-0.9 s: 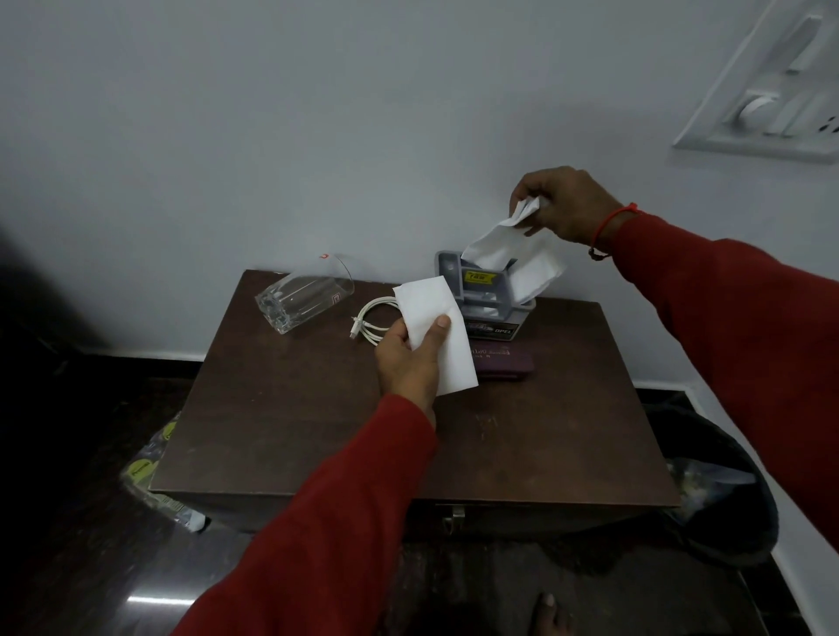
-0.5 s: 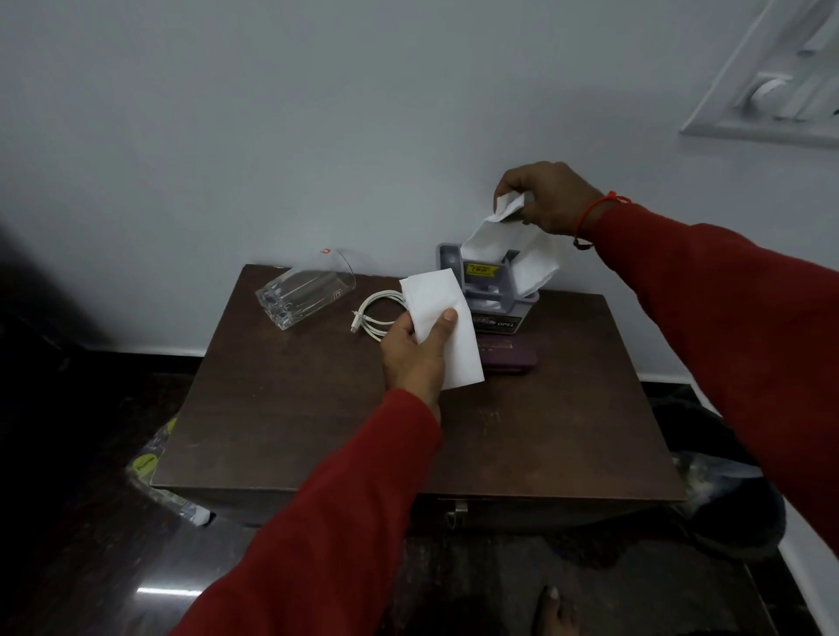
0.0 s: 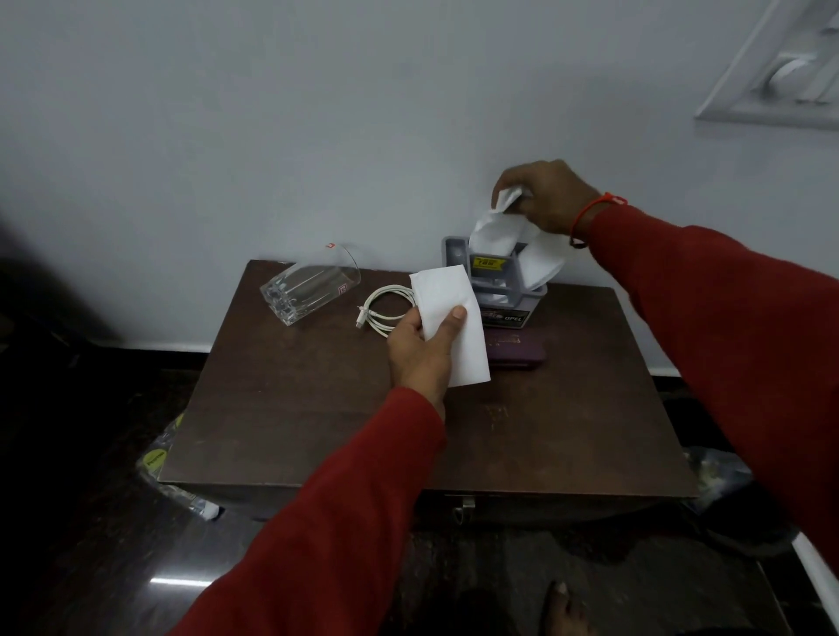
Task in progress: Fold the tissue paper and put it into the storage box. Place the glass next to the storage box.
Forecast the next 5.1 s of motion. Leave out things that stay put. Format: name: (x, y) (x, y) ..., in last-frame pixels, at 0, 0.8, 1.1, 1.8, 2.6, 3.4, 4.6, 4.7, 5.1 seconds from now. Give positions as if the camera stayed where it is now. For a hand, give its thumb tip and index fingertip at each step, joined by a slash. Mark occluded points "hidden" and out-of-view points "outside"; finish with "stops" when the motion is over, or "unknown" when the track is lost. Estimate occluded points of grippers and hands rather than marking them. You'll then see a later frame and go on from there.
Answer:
folded white tissue: (451, 324) (457, 325) (465, 325) (474, 207) (465, 254) (466, 253) (465, 246) stops
clear drinking glass: (309, 285) (309, 285) (309, 285) (309, 285) (309, 285) (309, 285) (302, 287) (301, 279) (378, 288)
left hand: (460, 309)/(449, 298) (465, 309)/(452, 302) (476, 313)/(463, 305) (455, 308)/(444, 293) (448, 309)/(448, 294) (432, 308)/(434, 294) (303, 313)/(287, 282) (303, 308)/(286, 273) (327, 296)/(326, 279)
right hand: (513, 208)/(500, 203) (497, 230)/(490, 205) (465, 279)/(438, 244) (515, 160)/(491, 173) (486, 222)/(466, 238) (480, 217)/(472, 217) (339, 299)/(311, 255) (332, 294)/(303, 248) (377, 307)/(362, 227)

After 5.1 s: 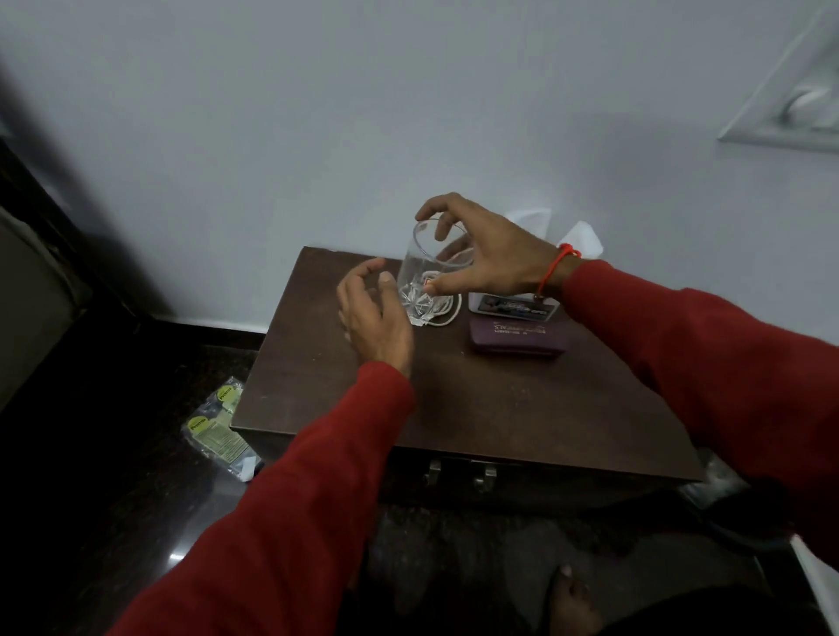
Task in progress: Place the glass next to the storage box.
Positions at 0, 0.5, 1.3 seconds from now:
clear drinking glass: (431, 271) (633, 312) (616, 283)
left hand: (386, 277)/(386, 262) (496, 329)/(509, 310) (509, 322)/(516, 297)
right hand: (430, 287)/(421, 220) (620, 318)/(625, 257) (604, 285)/(622, 239)

